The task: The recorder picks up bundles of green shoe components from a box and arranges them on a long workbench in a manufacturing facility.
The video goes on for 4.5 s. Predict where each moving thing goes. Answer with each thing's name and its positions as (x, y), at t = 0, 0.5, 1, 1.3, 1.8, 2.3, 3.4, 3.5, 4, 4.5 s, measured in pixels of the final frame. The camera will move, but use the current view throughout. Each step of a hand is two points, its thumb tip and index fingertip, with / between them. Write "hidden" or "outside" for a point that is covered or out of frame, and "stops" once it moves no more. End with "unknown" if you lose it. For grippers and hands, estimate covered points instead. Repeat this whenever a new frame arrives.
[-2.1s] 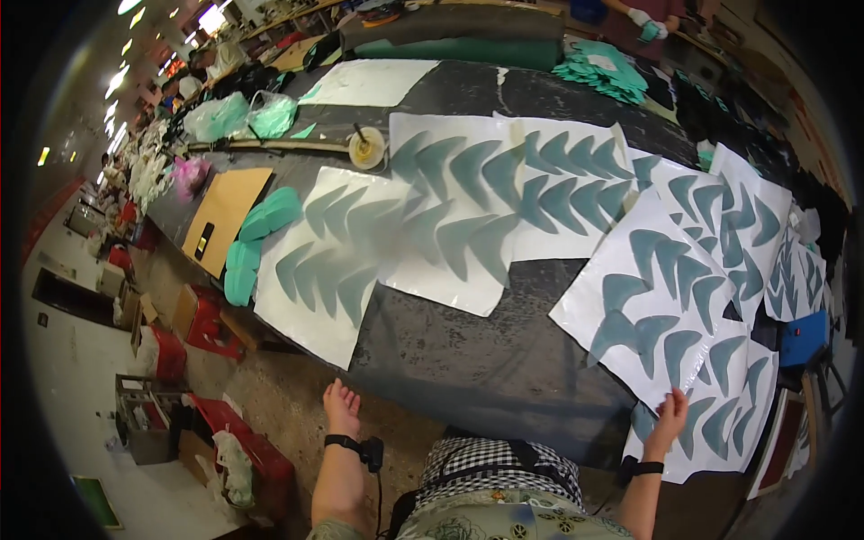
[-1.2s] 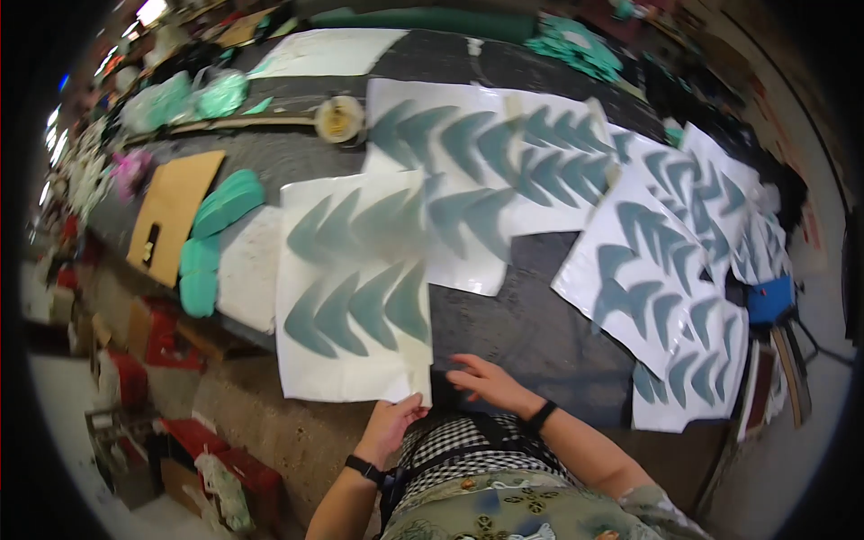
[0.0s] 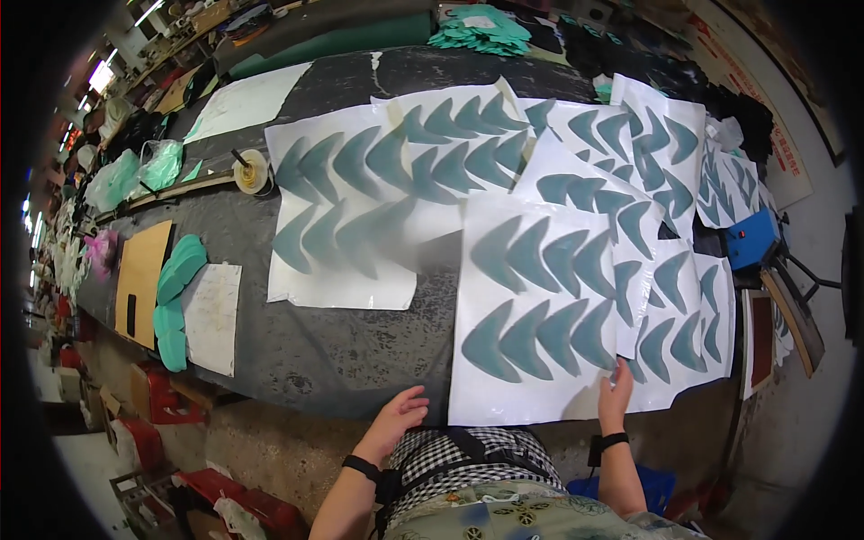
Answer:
white sheet with grey-green curved pieces: (344, 205) (344, 205) (353, 201) (387, 223) (470, 268) (636, 247) (667, 250) stops
left hand: (423, 409)/(421, 390) (289, 338)/(293, 333) (269, 306)/(280, 303) (301, 316)/(306, 309) (372, 365)/(372, 348) (568, 346)/(583, 314) (330, 471)/(329, 455) (310, 480)/(309, 465) (261, 496)/(262, 490) (228, 466)/(231, 462)
right hand: (609, 378)/(618, 363) (434, 306)/(443, 302) (412, 282)/(413, 277) (448, 311)/(447, 294) (538, 338)/(531, 320) (691, 338)/(695, 325) (407, 367)/(404, 362) (409, 360)/(408, 357) (419, 351)/(419, 350) (430, 348)/(430, 350)

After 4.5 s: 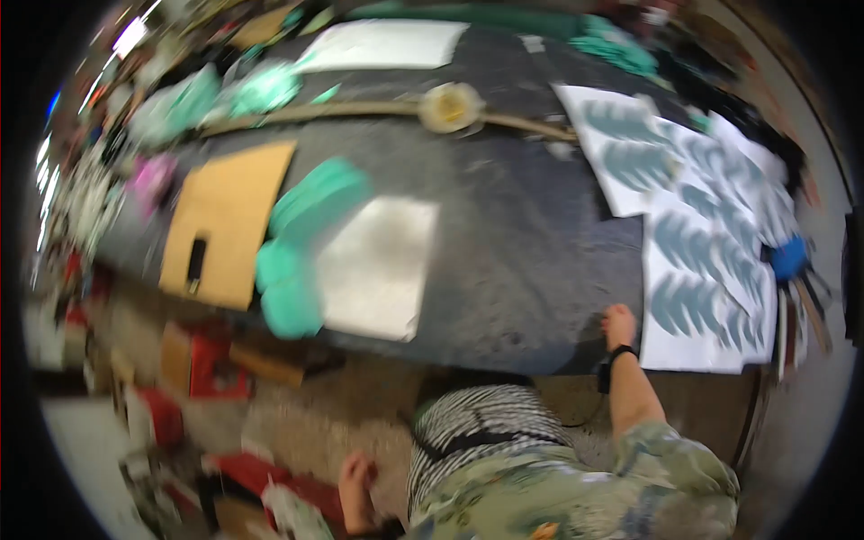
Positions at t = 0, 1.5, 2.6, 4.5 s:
left hand: (363, 464)/(363, 457) (489, 432)/(490, 427) (659, 455)/(657, 450) (600, 474)/(596, 467)
right hand: (608, 311)/(606, 313) outside outside (640, 500)/(639, 498)

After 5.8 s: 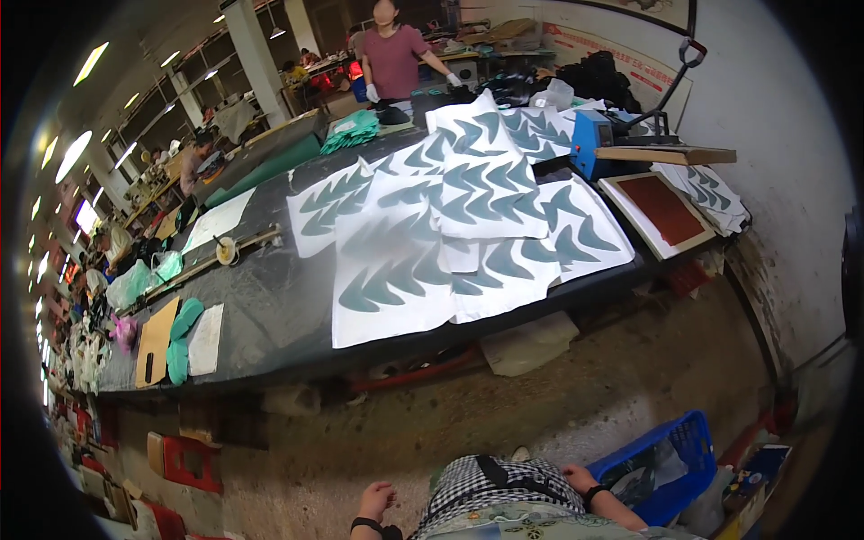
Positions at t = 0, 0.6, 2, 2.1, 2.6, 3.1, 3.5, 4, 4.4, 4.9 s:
left hand: (391, 490)/(390, 486) (418, 510)/(415, 506) outside outside (322, 528)/(325, 527) outside (244, 530)/(253, 534) (229, 516)/(235, 519) (198, 491)/(202, 492) (217, 507)/(215, 503)
right hand: (559, 477)/(559, 474) (579, 473)/(576, 473) (447, 439)/(445, 435) (436, 434)/(436, 431) (366, 404)/(367, 403) (323, 407)/(325, 408) (234, 414)/(239, 416) (175, 316)/(179, 317) (188, 320)/(190, 318) (192, 325)/(193, 324)

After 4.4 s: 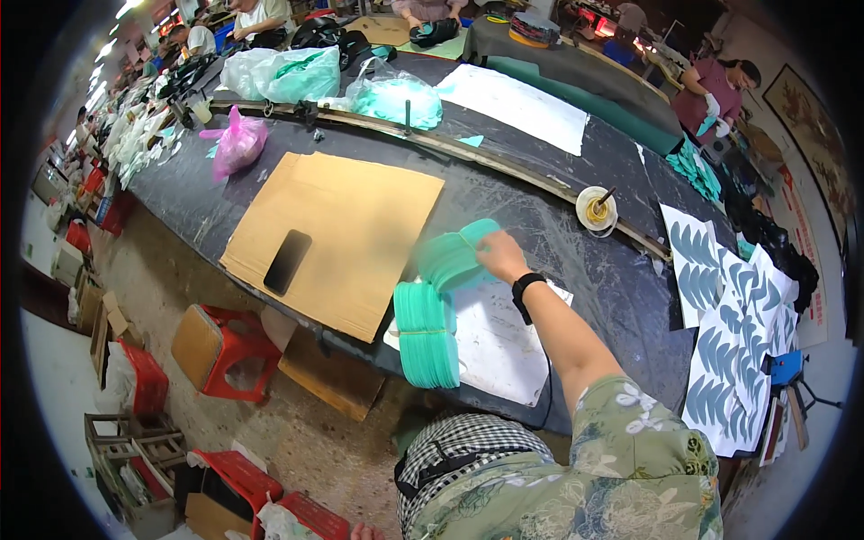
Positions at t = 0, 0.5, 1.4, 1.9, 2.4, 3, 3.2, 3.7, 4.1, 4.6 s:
left hand: (373, 532)/(368, 524) (372, 533)/(363, 522) (386, 519)/(384, 515) (377, 511)/(373, 507) (379, 517)/(373, 509) (337, 483)/(337, 476) (334, 474)/(334, 470) (332, 468)/(331, 464) (331, 466)/(335, 465) (338, 479)/(336, 472)
right hand: (481, 255)/(481, 251) (471, 259)/(469, 255) (500, 240)/(498, 241) (489, 246)/(496, 248) (498, 248)/(504, 257) (473, 255)/(475, 253) (478, 257)/(478, 255) (477, 255)/(476, 251) (486, 257)/(486, 258) (470, 395)/(465, 389)

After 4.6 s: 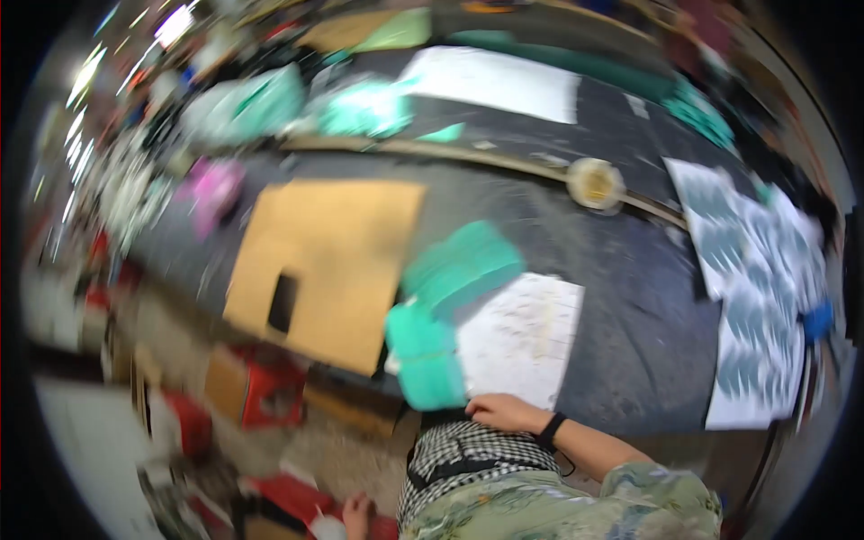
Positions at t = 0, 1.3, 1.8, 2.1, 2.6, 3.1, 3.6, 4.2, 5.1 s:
left hand: (369, 505)/(366, 498) outside (238, 538)/(240, 537) outside (161, 473)/(165, 474) (148, 449)/(152, 449) (128, 430)/(132, 432) (121, 408)/(124, 409) (129, 401)/(131, 401)
right hand: (472, 417)/(468, 410) (337, 448)/(338, 447) (225, 426)/(228, 424) (203, 423)/(206, 421) (189, 388)/(192, 387) (136, 344)/(138, 343) (136, 383)/(139, 382) (138, 390)/(140, 393) (132, 384)/(131, 386)

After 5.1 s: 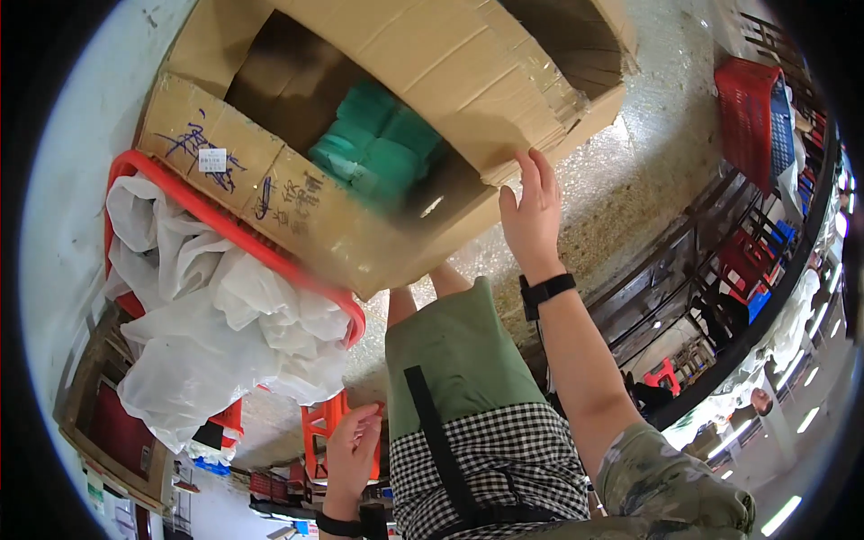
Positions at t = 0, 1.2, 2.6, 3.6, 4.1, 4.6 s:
cardboard box with handwritten flaps: (344, 155) (316, 206) (319, 199) (318, 193) (317, 182) (336, 138)
labeled bundle of green shoe components: (378, 142) (378, 142) (375, 154) (384, 165) (434, 268) (433, 330)
left hand: (375, 425)/(374, 412) (354, 364)/(351, 344) (367, 364)/(367, 348) (350, 359)/(339, 336) (343, 330)/(332, 298) (366, 331)/(417, 315)
right hand: (510, 187)/(515, 156) (379, 259)/(373, 245) (362, 190)/(391, 162) (379, 188)/(383, 180) (445, 340)/(438, 306) (434, 426)/(434, 372)

